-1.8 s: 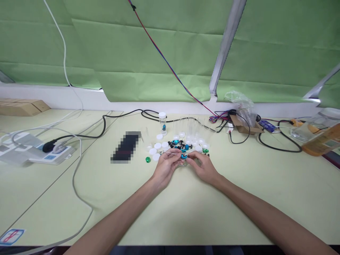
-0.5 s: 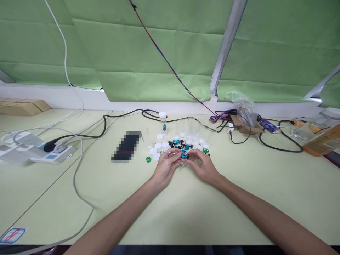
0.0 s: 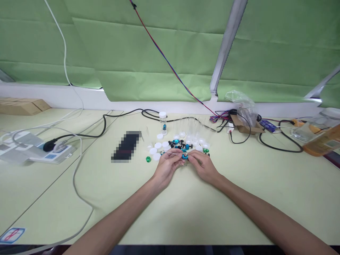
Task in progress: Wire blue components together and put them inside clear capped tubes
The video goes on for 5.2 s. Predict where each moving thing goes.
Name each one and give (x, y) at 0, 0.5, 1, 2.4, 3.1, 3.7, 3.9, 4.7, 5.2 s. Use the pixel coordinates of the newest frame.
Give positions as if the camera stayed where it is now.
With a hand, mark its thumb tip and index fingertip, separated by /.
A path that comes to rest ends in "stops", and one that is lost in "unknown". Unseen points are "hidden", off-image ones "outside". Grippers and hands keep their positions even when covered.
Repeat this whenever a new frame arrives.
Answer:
right hand: (190, 157)/(186, 161) (188, 160)/(186, 156) (190, 157)/(190, 165) (188, 160)/(186, 157) (188, 160)/(187, 155) (189, 158)/(187, 162) (188, 160)/(187, 156) stops

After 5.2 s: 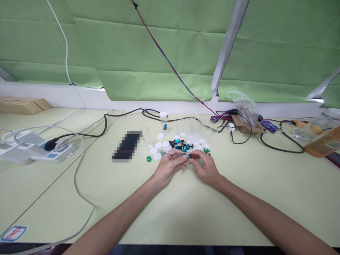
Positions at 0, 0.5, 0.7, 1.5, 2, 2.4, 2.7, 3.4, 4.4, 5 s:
blue component with wire leads: (189, 156) (189, 157) (189, 157) (188, 158) (189, 162) (189, 163) (189, 163) (191, 161) (190, 162) (191, 159)
clear plastic tube: (149, 136) (149, 136) (149, 136) (149, 136) (149, 136) (149, 136) (149, 136) (149, 136) (152, 141) (179, 150)
left hand: (187, 156)/(185, 155) (189, 158)/(184, 158) (189, 158)/(184, 158) (188, 155)/(184, 155) (191, 163)/(191, 162) (191, 165)/(190, 167) (191, 165)/(191, 166) (157, 139)/(143, 129) (158, 139)/(155, 134) (177, 156)/(179, 150)
right hand: (191, 159)/(189, 156) (191, 160)/(189, 159) (192, 160)/(189, 159) (189, 160)/(188, 162) (192, 159)/(190, 158) (191, 161)/(189, 161) (191, 160)/(190, 163) (193, 157)/(192, 160) (192, 158)/(192, 161) (195, 153)/(195, 156)

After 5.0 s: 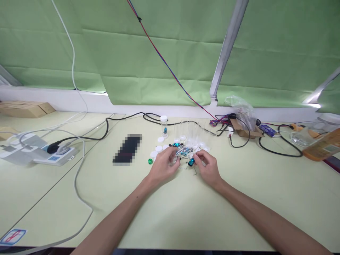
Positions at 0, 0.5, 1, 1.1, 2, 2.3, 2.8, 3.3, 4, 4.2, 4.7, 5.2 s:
blue component with wire leads: (191, 162) (199, 152) (197, 153) (196, 153) (189, 154) (188, 154) (186, 154) (187, 155) (186, 158) stops
clear plastic tube: (179, 153) (183, 155) (183, 158) (182, 158) (182, 156) (182, 156) (181, 156) (181, 157) stops
left hand: (177, 159)/(179, 153) (176, 163)/(183, 158) (176, 164)/(184, 159) (176, 164)/(184, 158) (176, 163)/(183, 159) (176, 163)/(182, 158) (176, 162)/(181, 158) (176, 164)/(182, 160) (177, 165)/(184, 160) (178, 165)/(184, 160) (178, 165)/(184, 161) (179, 164)/(184, 157)
right hand: (195, 156)/(195, 159) (204, 147)/(204, 150) (203, 148)/(202, 152) (202, 148)/(202, 152) (198, 150)/(199, 151) (198, 150)/(198, 150) (200, 149)/(198, 148) (200, 148)/(200, 152) (198, 150)/(199, 155) (198, 150)/(199, 155) (196, 152)/(197, 156) (201, 148)/(201, 151)

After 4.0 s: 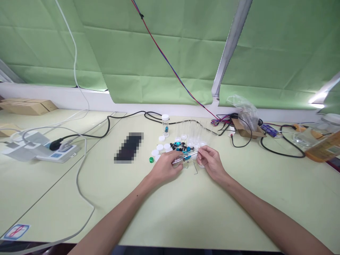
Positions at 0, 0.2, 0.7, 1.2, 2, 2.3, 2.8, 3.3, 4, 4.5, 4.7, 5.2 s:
blue component with wire leads: (187, 157) (186, 157) (185, 159) (185, 157) (184, 159) (181, 160) (179, 160) (179, 163) (178, 164) (175, 158) (175, 156) (177, 162)
clear plastic tube: (184, 158) (184, 158) (184, 159) (184, 158) (184, 159) (184, 159) (182, 158) (183, 161) (184, 162) (180, 155) (179, 152) (182, 160)
left hand: (178, 164)/(185, 159) (179, 164)/(185, 159) (179, 164)/(185, 160) (180, 163)/(185, 156) (179, 164)/(185, 157) (179, 164)/(185, 158) (176, 164)/(184, 158) (177, 166)/(185, 159) (178, 167)/(186, 160) (178, 160)/(182, 154) (179, 157)/(180, 151) (178, 164)/(185, 160)
right hand: (200, 149)/(200, 154) (199, 150)/(200, 154) (198, 151)/(199, 155) (202, 147)/(202, 151) (200, 149)/(202, 155) (198, 151)/(201, 157) (195, 153)/(193, 156) (194, 158)/(194, 160) (193, 160)/(197, 161) (198, 149)/(195, 154) (195, 152)/(194, 157) (194, 155)/(196, 159)

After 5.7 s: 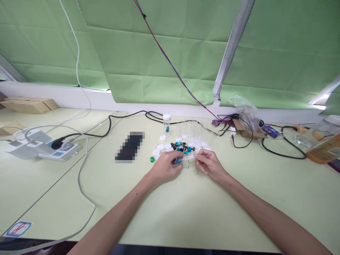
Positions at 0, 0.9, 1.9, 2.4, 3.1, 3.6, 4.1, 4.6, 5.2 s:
blue component with wire leads: (178, 161) (174, 150) (174, 151) (173, 153) (175, 157) (175, 156) (175, 157) (173, 156) (177, 162)
clear plastic tube: (183, 159) (174, 146) (175, 146) (176, 148) (178, 150) (178, 150) (178, 150) (178, 151) (184, 160)
thin bent metal wire: (186, 166) (183, 167) (184, 166) (186, 158) (186, 162) (187, 158) (188, 159) (202, 151) (196, 156)
left hand: (179, 163)/(186, 158) (181, 150)/(177, 148) (181, 151)/(177, 149) (184, 153)/(180, 152) (186, 157)/(183, 157) (186, 157)/(184, 157) (185, 155)/(183, 157) (179, 155)/(177, 157) (180, 162)/(184, 161)
right hand: (196, 154)/(199, 159) (188, 168)/(186, 170) (189, 166)/(188, 169) (192, 162)/(189, 165) (191, 163)/(188, 167) (192, 161)/(189, 158) (194, 161)/(189, 159) (206, 152)/(204, 153) (199, 156)/(198, 158)

